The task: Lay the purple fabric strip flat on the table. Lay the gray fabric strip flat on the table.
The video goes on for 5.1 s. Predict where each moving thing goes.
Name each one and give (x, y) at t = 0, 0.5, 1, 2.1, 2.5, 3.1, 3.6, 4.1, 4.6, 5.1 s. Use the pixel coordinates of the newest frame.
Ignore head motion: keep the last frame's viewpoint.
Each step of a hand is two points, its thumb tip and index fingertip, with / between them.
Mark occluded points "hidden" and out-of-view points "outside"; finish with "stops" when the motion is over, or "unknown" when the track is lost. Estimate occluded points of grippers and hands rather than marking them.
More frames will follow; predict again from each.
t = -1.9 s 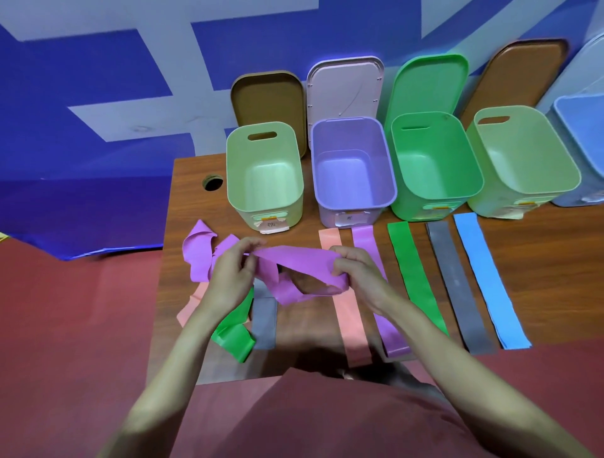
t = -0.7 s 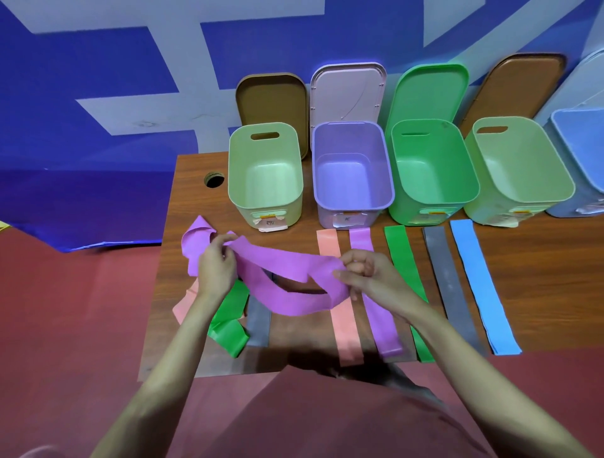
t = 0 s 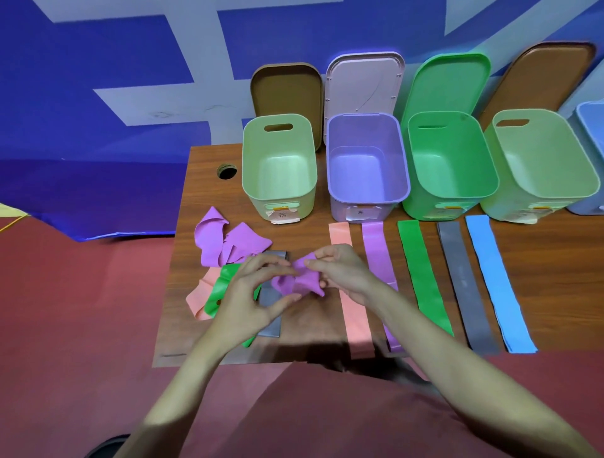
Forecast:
purple fabric strip: (300, 279) (295, 263) (307, 226) (381, 282) (386, 282) (386, 284) (384, 284) (383, 278) (385, 283) (385, 283)
gray fabric strip: (271, 297) (271, 297) (271, 297) (271, 297) (271, 297) (271, 297) (271, 297) (271, 297) (278, 281) (269, 272)
left hand: (297, 292)/(299, 274) (289, 245)/(292, 246) (283, 170)/(287, 169) (359, 217)/(364, 219) (367, 222)/(373, 222) (373, 226)/(372, 225) (361, 247)/(370, 238) (359, 274)/(372, 263) (276, 301)/(274, 282) (273, 265)/(274, 268)
right hand: (304, 263)/(303, 264) (331, 271)/(312, 247) (308, 267)/(307, 260) (407, 348)/(402, 350) (402, 344)/(400, 345) (402, 339)/(398, 348) (403, 340)/(399, 352) (394, 339)/(394, 344) (326, 321)/(325, 300) (315, 304)/(314, 273)

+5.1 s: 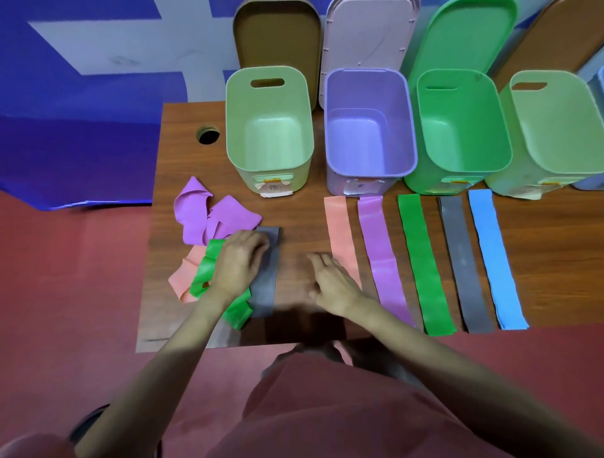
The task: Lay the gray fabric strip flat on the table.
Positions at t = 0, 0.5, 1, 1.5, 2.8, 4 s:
gray fabric strip: (267, 269) (278, 243) (321, 243) (402, 264) (480, 269) (469, 263)
left hand: (266, 246)/(266, 249) (268, 195)/(274, 188) (280, 183)/(284, 174) (348, 219)/(353, 215) (467, 201)/(470, 200) (445, 232)/(448, 229)
right hand: (311, 286)/(309, 253) (273, 272)/(278, 248) (332, 284)/(342, 281) (442, 310)/(438, 308) (477, 320)/(479, 334) (481, 318)/(485, 326)

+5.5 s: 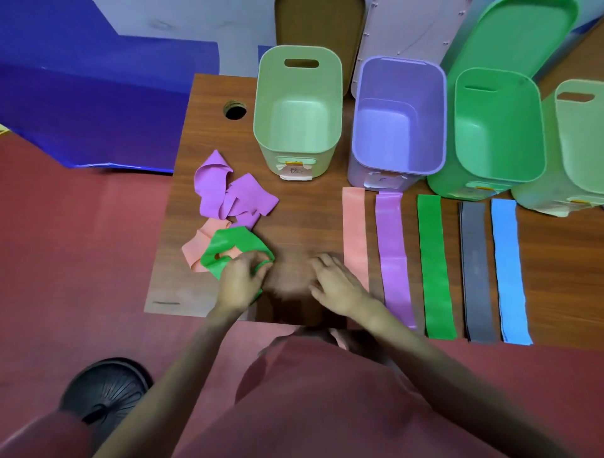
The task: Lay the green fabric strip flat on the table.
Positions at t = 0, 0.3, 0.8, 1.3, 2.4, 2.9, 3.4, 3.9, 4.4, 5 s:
green fabric strip: (236, 246) (252, 258) (262, 274) (258, 265) (350, 230) (426, 263) (438, 260) (435, 266) (430, 266) (432, 250)
left hand: (267, 264)/(266, 262) (291, 273)/(286, 276) (248, 250)/(228, 247) (257, 231)/(259, 232) (312, 165)/(319, 165) (410, 192)/(411, 194) (447, 188)/(444, 193) (437, 196)/(434, 201) (427, 198)/(427, 201) (398, 219)/(404, 211)
right hand: (314, 284)/(311, 260) (317, 282)/(313, 258) (291, 284)/(286, 262) (289, 282)/(289, 242) (383, 283)/(382, 282) (447, 325)/(452, 333) (444, 325)/(447, 327) (444, 327)/(451, 326) (451, 324)/(457, 323) (425, 296)/(430, 289)

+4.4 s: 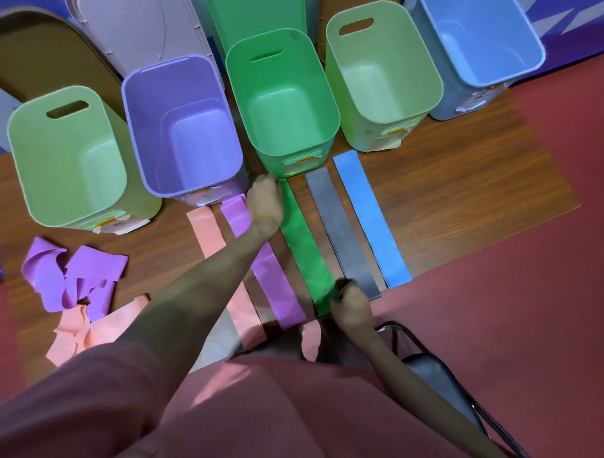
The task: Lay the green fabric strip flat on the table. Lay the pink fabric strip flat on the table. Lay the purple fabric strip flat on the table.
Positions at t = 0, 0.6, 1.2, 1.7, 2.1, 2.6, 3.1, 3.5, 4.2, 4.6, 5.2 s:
green fabric strip: (306, 247) (293, 235) (299, 246) stops
pink fabric strip: (94, 329) (94, 329) (82, 342) (68, 351) (72, 351) (66, 329) (180, 297) (207, 285) (226, 275) (227, 275) (213, 272)
left hand: (268, 187)/(272, 189) (237, 227)/(241, 216) (76, 338)/(77, 332) (52, 341)/(61, 330) (50, 340)/(51, 333) outside (98, 258)/(96, 255) (162, 218)/(164, 220) (200, 213)/(201, 215) (199, 218)/(201, 214) (147, 265)/(146, 253)
right hand: (335, 297)/(343, 292) (294, 287)/(300, 277) (196, 330)/(179, 304) (156, 340)/(121, 319) (165, 321)/(149, 306) (196, 306)/(189, 295) (267, 313)/(265, 317) (255, 335)/(257, 344) (257, 337)/(264, 345) (253, 335)/(262, 329) (222, 318)/(230, 307)

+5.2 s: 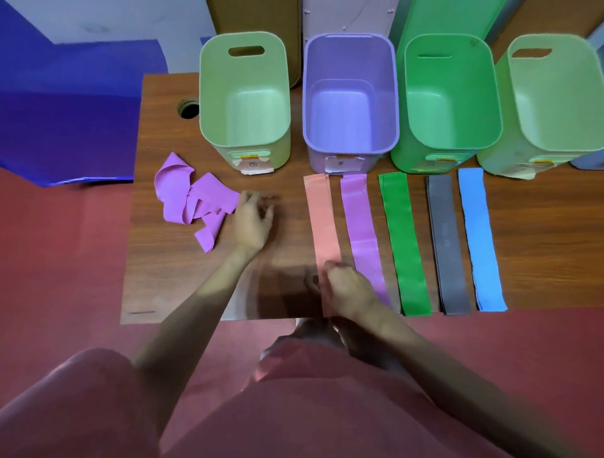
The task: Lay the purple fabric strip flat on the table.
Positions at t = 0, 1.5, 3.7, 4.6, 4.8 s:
pink fabric strip: (325, 236) (330, 255) stops
purple fabric strip: (211, 200) (215, 175) (388, 255) (385, 247) (381, 246)
left hand: (268, 209)/(270, 198) (222, 141)/(224, 139) (334, 203)/(332, 191) (351, 179)/(356, 179) (344, 180)/(353, 180)
right hand: (324, 279)/(328, 273) (248, 192)/(248, 168) (422, 279)/(413, 267) (383, 299)/(385, 306) (381, 297)/(381, 302)

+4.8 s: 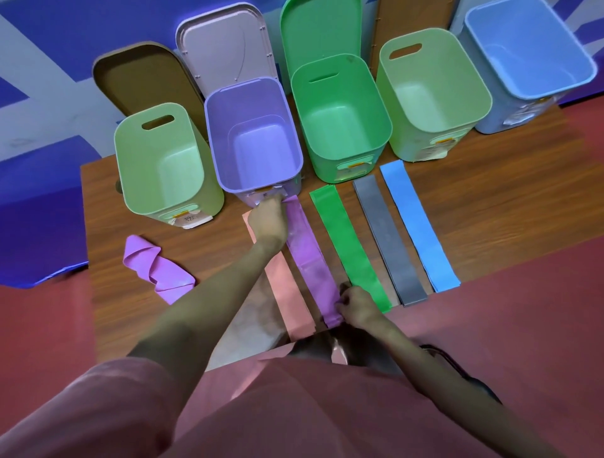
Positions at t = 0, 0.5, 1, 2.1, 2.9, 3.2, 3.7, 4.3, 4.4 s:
purple fabric strip: (312, 261) (308, 260) (319, 301) stops
purple fabric strip: (157, 269) (157, 269) (160, 265) (189, 258) (274, 211) (294, 235) (303, 243) (304, 262) (303, 262)
left hand: (272, 208)/(281, 205) (272, 210)/(277, 210) (193, 275)/(190, 272) (175, 257)/(174, 261) (219, 196)/(220, 190) (256, 221)/(231, 221) (261, 210)/(258, 208) (280, 216)/(268, 217) (278, 215)/(267, 215)
right hand: (339, 306)/(340, 311) (333, 303)/(343, 287) (278, 295)/(278, 275) (253, 277)/(246, 259) (274, 258)/(273, 262) (291, 266)/(292, 267) (317, 290)/(328, 290) (341, 310)/(344, 325) (340, 311)/(340, 327)

